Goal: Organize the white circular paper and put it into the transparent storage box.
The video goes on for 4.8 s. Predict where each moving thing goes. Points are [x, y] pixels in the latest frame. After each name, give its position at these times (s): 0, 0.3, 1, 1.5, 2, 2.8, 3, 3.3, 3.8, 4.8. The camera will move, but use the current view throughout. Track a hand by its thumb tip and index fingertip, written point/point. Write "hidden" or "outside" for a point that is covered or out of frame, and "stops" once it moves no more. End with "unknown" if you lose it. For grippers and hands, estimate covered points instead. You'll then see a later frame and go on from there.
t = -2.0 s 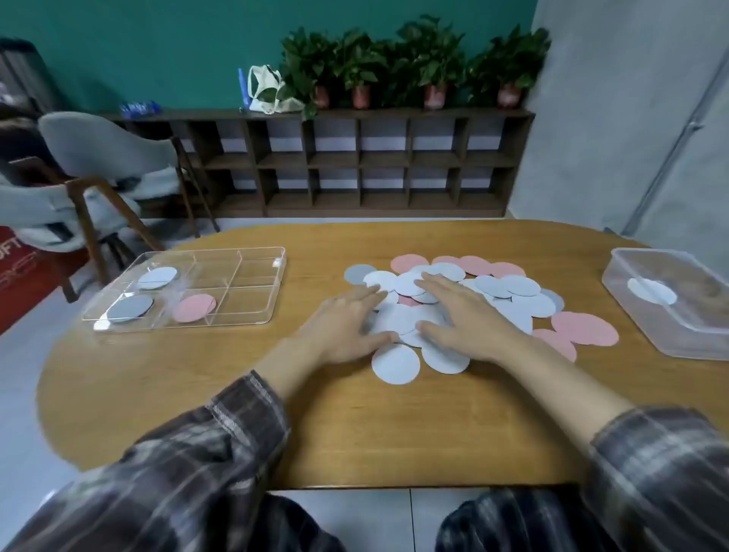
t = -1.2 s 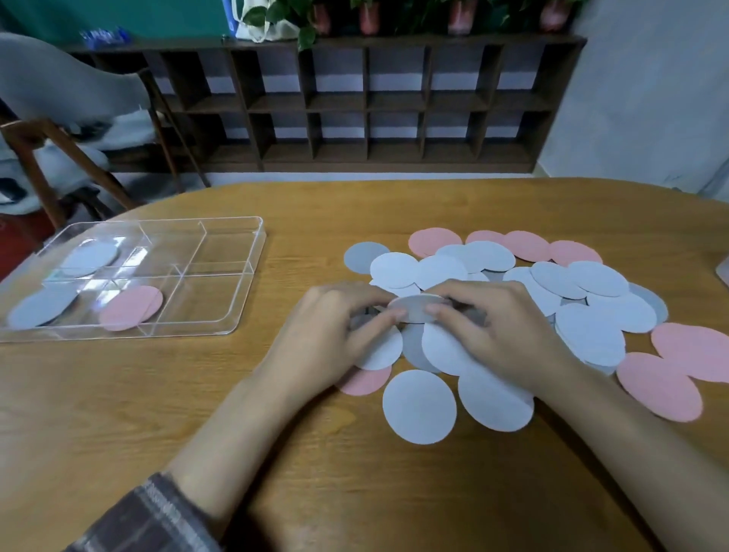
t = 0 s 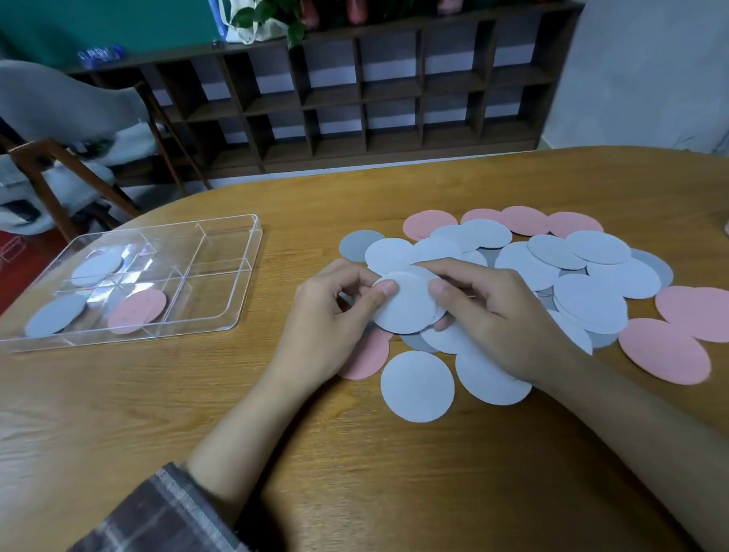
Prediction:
stack of white paper circles: [406, 302] [421, 294] [435, 285] [431, 289] [422, 303] [524, 270] [527, 264] [519, 263] [494, 287] [507, 277]
white paper circle: [417, 386] [417, 386] [415, 385] [410, 366] [419, 305] hidden hidden hidden hidden hidden
white paper circle: hidden hidden hidden hidden hidden hidden hidden [481, 338] [478, 303] hidden
left hand: [389, 284]/[385, 301] [417, 316]/[389, 314] [436, 411]/[421, 354] [411, 345]/[410, 330] [394, 298]/[378, 303] [486, 344]/[473, 303] [502, 351]/[487, 301] [516, 363]/[504, 312] [453, 301]/[445, 299] [468, 331]/[450, 307]
right hand: [437, 282]/[411, 273] [441, 284]/[419, 275] [455, 274]/[432, 261] [449, 276]/[423, 258] [445, 278]/[409, 273] [543, 263]/[532, 247] [547, 257]/[537, 241] [540, 257]/[516, 238] [522, 269]/[488, 260] [523, 266]/[504, 256]

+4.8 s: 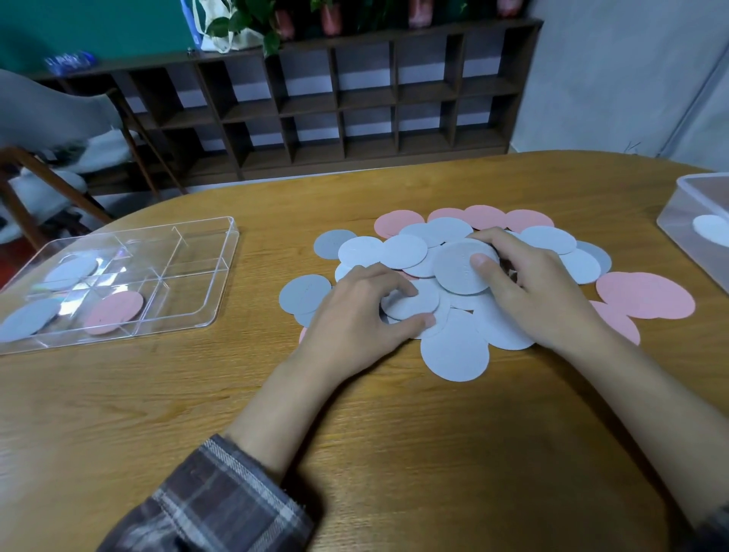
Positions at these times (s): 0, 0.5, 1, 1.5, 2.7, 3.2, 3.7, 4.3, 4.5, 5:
stack of white paper circles: [465, 266] [456, 265] [434, 283] [460, 264] [430, 288] [434, 283] [464, 263] [448, 272] [437, 284] [433, 283]
white paper circle: [411, 299] [419, 287] [433, 285] hidden hidden hidden hidden hidden hidden hidden
white paper circle: hidden [418, 316] [418, 316] [417, 308] [427, 288] hidden hidden hidden hidden hidden
white paper circle: hidden hidden hidden hidden hidden [424, 308] [424, 305] [428, 297] [432, 288] hidden
left hand: [431, 317]/[416, 296] [408, 276]/[413, 276] [412, 278]/[407, 282] [446, 333]/[419, 287] [427, 303]/[413, 261] [410, 275]/[411, 260] [439, 322]/[420, 288] [413, 290]/[415, 264] [412, 283]/[411, 264] [418, 282]/[407, 264]
right hand: [478, 256]/[462, 248] [477, 256]/[453, 243] [456, 269]/[429, 252] [476, 258]/[459, 241] [453, 269]/[427, 249] [451, 277]/[429, 252] [482, 256]/[465, 243] [470, 262]/[444, 235] [467, 266]/[434, 246] [451, 278]/[428, 246]

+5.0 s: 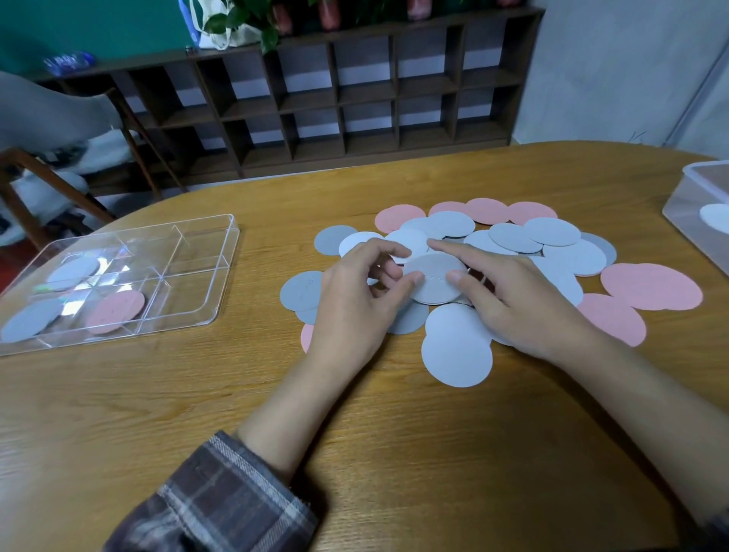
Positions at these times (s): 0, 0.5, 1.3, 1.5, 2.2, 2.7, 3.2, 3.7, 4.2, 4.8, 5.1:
stack of white paper circles: [434, 278] [457, 256] [449, 266] [441, 278] [435, 277] [463, 258] [456, 265] [447, 272] [434, 282] [451, 270] [450, 270]
white paper circle: [457, 356] [456, 357] [432, 288] [436, 283] hidden hidden hidden hidden hidden hidden hidden
white paper circle: [458, 322] [458, 322] [458, 322] [458, 322] [458, 322] [458, 322] [454, 327] [431, 290] [432, 287] hidden hidden
left hand: [419, 276]/[408, 258] [464, 360]/[457, 321] [416, 277]/[408, 272] [414, 274]/[404, 269] [415, 278]/[407, 272] [466, 345]/[443, 303] [446, 325]/[435, 299] [417, 283]/[411, 266] [420, 279]/[410, 272] [379, 275]/[355, 255] [380, 275]/[355, 256]
right hand: [452, 272]/[429, 240] [476, 252]/[457, 226] [469, 258]/[439, 235] [475, 258]/[435, 245] [451, 267]/[435, 227] [481, 249]/[466, 237] [473, 254]/[454, 220] [472, 254]/[440, 233] [445, 277]/[427, 240] [465, 267]/[450, 250] [463, 268]/[449, 250]

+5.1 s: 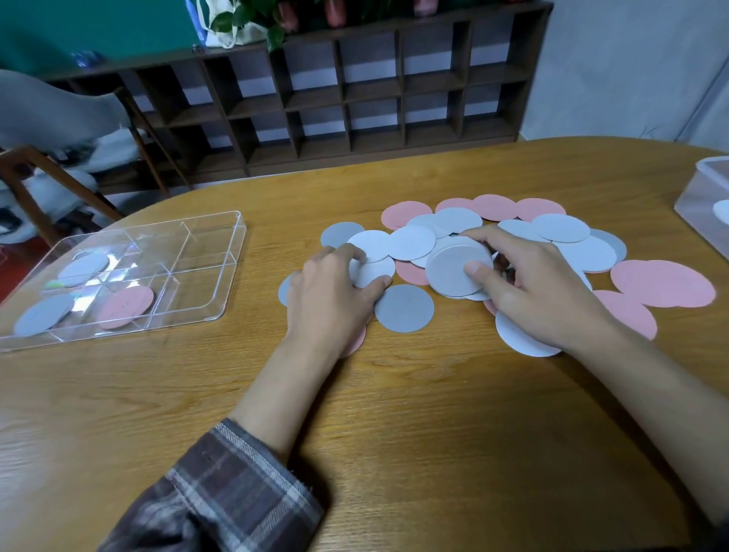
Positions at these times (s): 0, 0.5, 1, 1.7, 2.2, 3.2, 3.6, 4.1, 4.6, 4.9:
stack of white paper circles: [458, 266] [470, 257] [462, 269] [435, 274] [449, 265] [468, 251] [446, 271] [443, 272] [488, 247] [531, 247]
white paper circle: [529, 331] [529, 331] [529, 331] [529, 331] [529, 331] [529, 331] [529, 331] [529, 331] [529, 331] [555, 322]
white paper circle: [372, 271] [402, 276] [431, 281] [434, 275] hidden hidden hidden hidden hidden hidden
white paper circle: [370, 245] [370, 245] [370, 245] [370, 245] [389, 257] [411, 270] [435, 276] [443, 277] hidden hidden
left hand: [387, 272]/[362, 252] [423, 283]/[397, 268] [429, 301]/[418, 279] [419, 275]/[409, 266] [390, 261]/[387, 236] [390, 249]/[390, 260] [412, 272]/[414, 253] [419, 269]/[414, 266] [513, 321]/[489, 295] [542, 337]/[513, 296]
right hand: [471, 264]/[457, 246] [483, 253]/[468, 227] [474, 257]/[451, 225] [459, 264]/[441, 227] [470, 265]/[452, 245] [491, 249]/[468, 213] [474, 260]/[445, 227] [455, 269]/[441, 242] [501, 245]/[488, 227] [545, 243]/[533, 220]

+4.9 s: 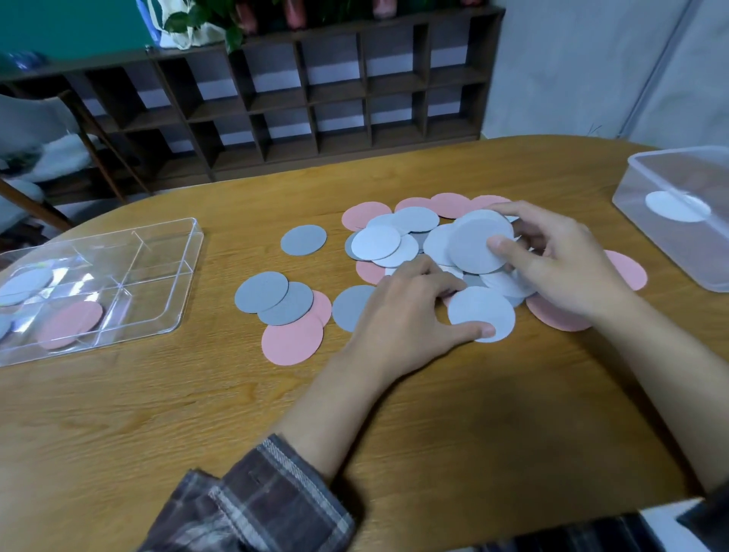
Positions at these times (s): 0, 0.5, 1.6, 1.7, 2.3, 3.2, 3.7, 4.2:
stack of white paper circles: [480, 242] [475, 252] [455, 266] [456, 267] [485, 246] [475, 251] [455, 270] [458, 269]
white paper circle: [481, 314] [460, 273] [454, 271] hidden hidden hidden hidden hidden
white paper circle: hidden hidden hidden hidden [436, 277] [444, 274] [453, 276] hidden
left hand: [493, 328]/[466, 290] [439, 278]/[429, 277] [435, 267]/[426, 247] [435, 268]/[427, 248] [439, 295]/[424, 281] [421, 257]/[421, 263] [434, 273]/[429, 247] [441, 280]/[428, 255]
right hand: [492, 238]/[479, 216] [493, 248]/[476, 208] [467, 263]/[464, 212] [468, 263]/[458, 219] [496, 244]/[484, 219] [489, 247]/[468, 212] [472, 253]/[457, 217] [468, 264]/[454, 230]

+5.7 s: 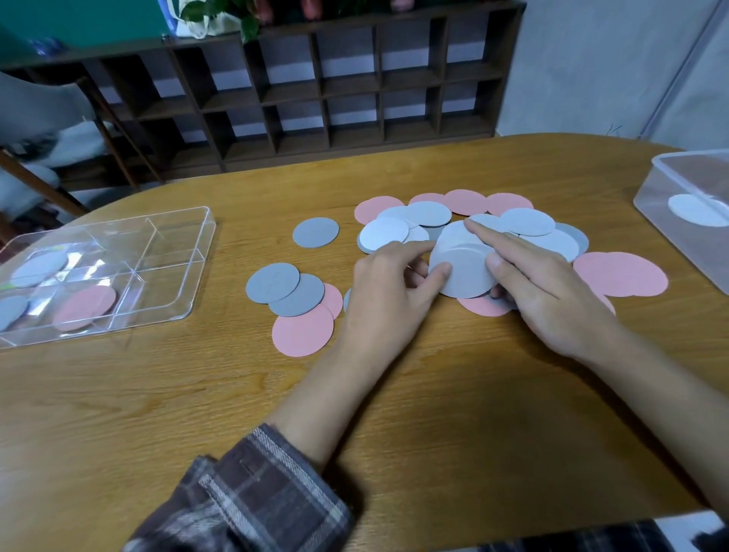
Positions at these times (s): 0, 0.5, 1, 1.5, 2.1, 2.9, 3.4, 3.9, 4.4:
stack of white paper circles: [465, 266] [464, 270] [444, 288] [276, 314] [89, 245] [93, 247] [99, 248] stops
left hand: [444, 264]/[442, 244] [445, 266]/[428, 274] [432, 295]/[428, 272] [260, 316]/[257, 299] [77, 247]/[68, 241] [79, 238]/[69, 247] [114, 211]/[96, 221] [303, 219]/[295, 227] [407, 253]/[394, 225]
right hand: [491, 253]/[467, 221] [479, 272]/[466, 233] [460, 292]/[445, 268] [305, 305]/[292, 276] [117, 237]/[122, 224] [107, 233]/[121, 227] [167, 220]/[166, 207] [360, 236]/[352, 214] [441, 258]/[440, 229]

